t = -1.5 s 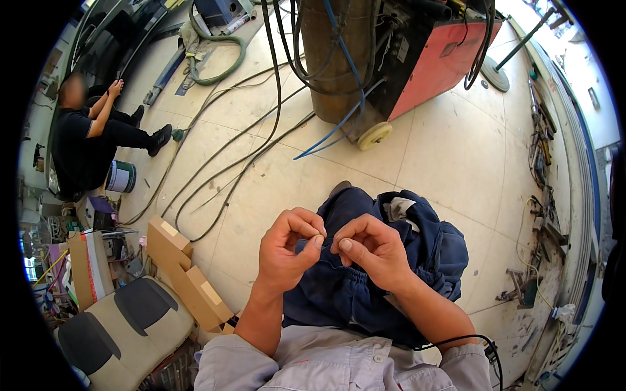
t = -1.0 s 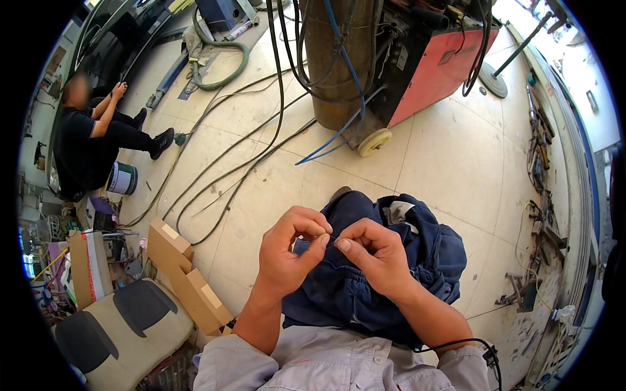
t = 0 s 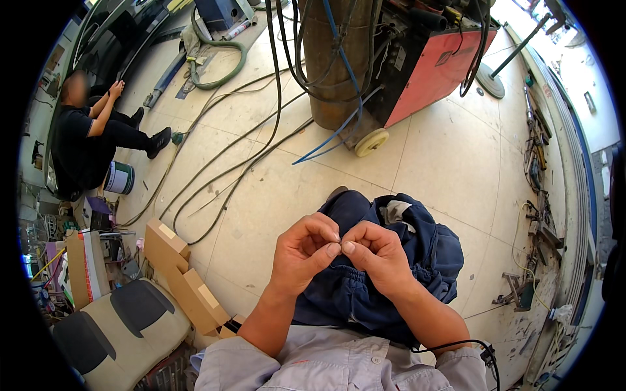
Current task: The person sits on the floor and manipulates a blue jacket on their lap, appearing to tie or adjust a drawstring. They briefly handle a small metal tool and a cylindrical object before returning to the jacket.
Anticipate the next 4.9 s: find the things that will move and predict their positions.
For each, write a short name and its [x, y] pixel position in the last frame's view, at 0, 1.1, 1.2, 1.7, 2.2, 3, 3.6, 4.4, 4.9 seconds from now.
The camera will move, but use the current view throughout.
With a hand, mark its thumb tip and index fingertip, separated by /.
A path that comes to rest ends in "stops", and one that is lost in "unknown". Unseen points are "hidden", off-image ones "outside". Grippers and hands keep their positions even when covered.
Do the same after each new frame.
thin sewing needle with dark thread: [340, 243] [341, 247] [342, 247] [343, 250] [344, 250] [352, 246] [351, 248] [358, 248] [348, 256]
left hand: [338, 249]/[332, 240] [338, 250]/[332, 245] [337, 249]/[330, 244] [334, 252]/[330, 247] [333, 253]/[328, 249] [344, 258]/[347, 236] [343, 251]/[344, 238] [339, 259]/[329, 221] [345, 255]/[336, 249]
right hand: [346, 245]/[344, 247] [351, 243]/[348, 253] [351, 243]/[348, 253] [352, 244]/[349, 255] [354, 243]/[352, 255] [364, 238]/[365, 250] [362, 242]/[364, 254] [366, 243]/[367, 252] [357, 252]/[355, 260]

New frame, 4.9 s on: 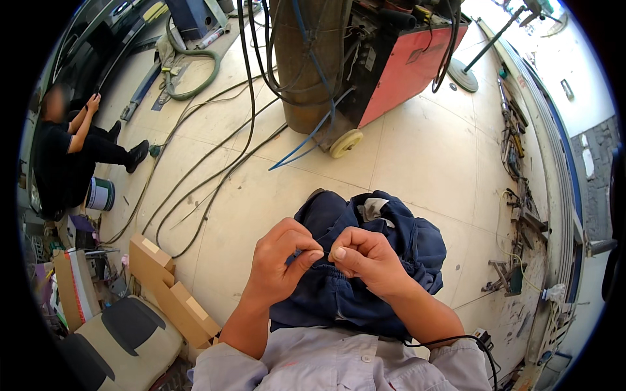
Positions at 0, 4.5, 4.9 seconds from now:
left hand: [324, 253]/[315, 248] [408, 255]/[401, 255] [405, 271]/[403, 267]
right hand: [336, 250]/[335, 258] outside outside

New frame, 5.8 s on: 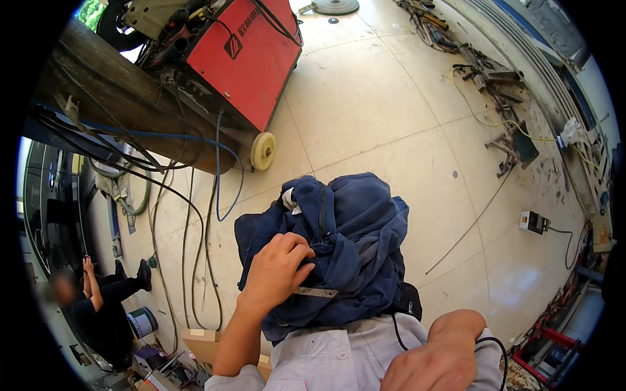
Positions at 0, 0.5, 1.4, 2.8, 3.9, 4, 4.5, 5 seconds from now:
navy blue jacket: [328, 251] [326, 251] [325, 256] [310, 264] stops
thin sewing needle with dark thread: hidden [319, 253] [302, 251] [283, 289] [280, 290] [279, 289] [281, 281] [277, 280]
left hand: [310, 268]/[310, 257] [311, 264]/[313, 256] [296, 255]/[294, 251] [276, 294]/[265, 289] [275, 295]/[266, 289] [274, 295]/[265, 288] [275, 293]/[273, 278] [266, 281]/[265, 278]
right hand: outside [498, 206]/[496, 218] [423, 204]/[421, 206] [296, 282]/[296, 270] [289, 287]/[294, 277] [289, 285]/[295, 276] [290, 279]/[293, 267] [286, 289]/[290, 276]

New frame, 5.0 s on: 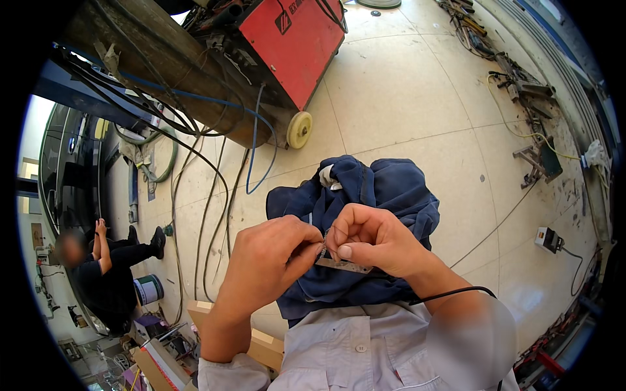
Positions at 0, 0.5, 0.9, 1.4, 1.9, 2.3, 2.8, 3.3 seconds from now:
navy blue jacket: [353, 237] [353, 237] [353, 237] [340, 234] [352, 232] stops
thin sewing needle with dark thread: [326, 243] [290, 230] [291, 228] [320, 229] [306, 244] [306, 248] [307, 254] [306, 259]
left hand: [312, 245]/[312, 241] [285, 233]/[281, 230] [285, 226]/[286, 231] [309, 226]/[313, 228] [285, 237]/[291, 242] [278, 237]/[286, 241] [282, 235]/[290, 237] [284, 238]/[291, 241]
right hand: [337, 252]/[341, 239] [374, 222]/[378, 212] [371, 199]/[368, 206] [357, 228]/[350, 228] [330, 248]/[324, 243] [324, 251]/[318, 246] [318, 262]/[323, 251] [315, 265]/[323, 255]

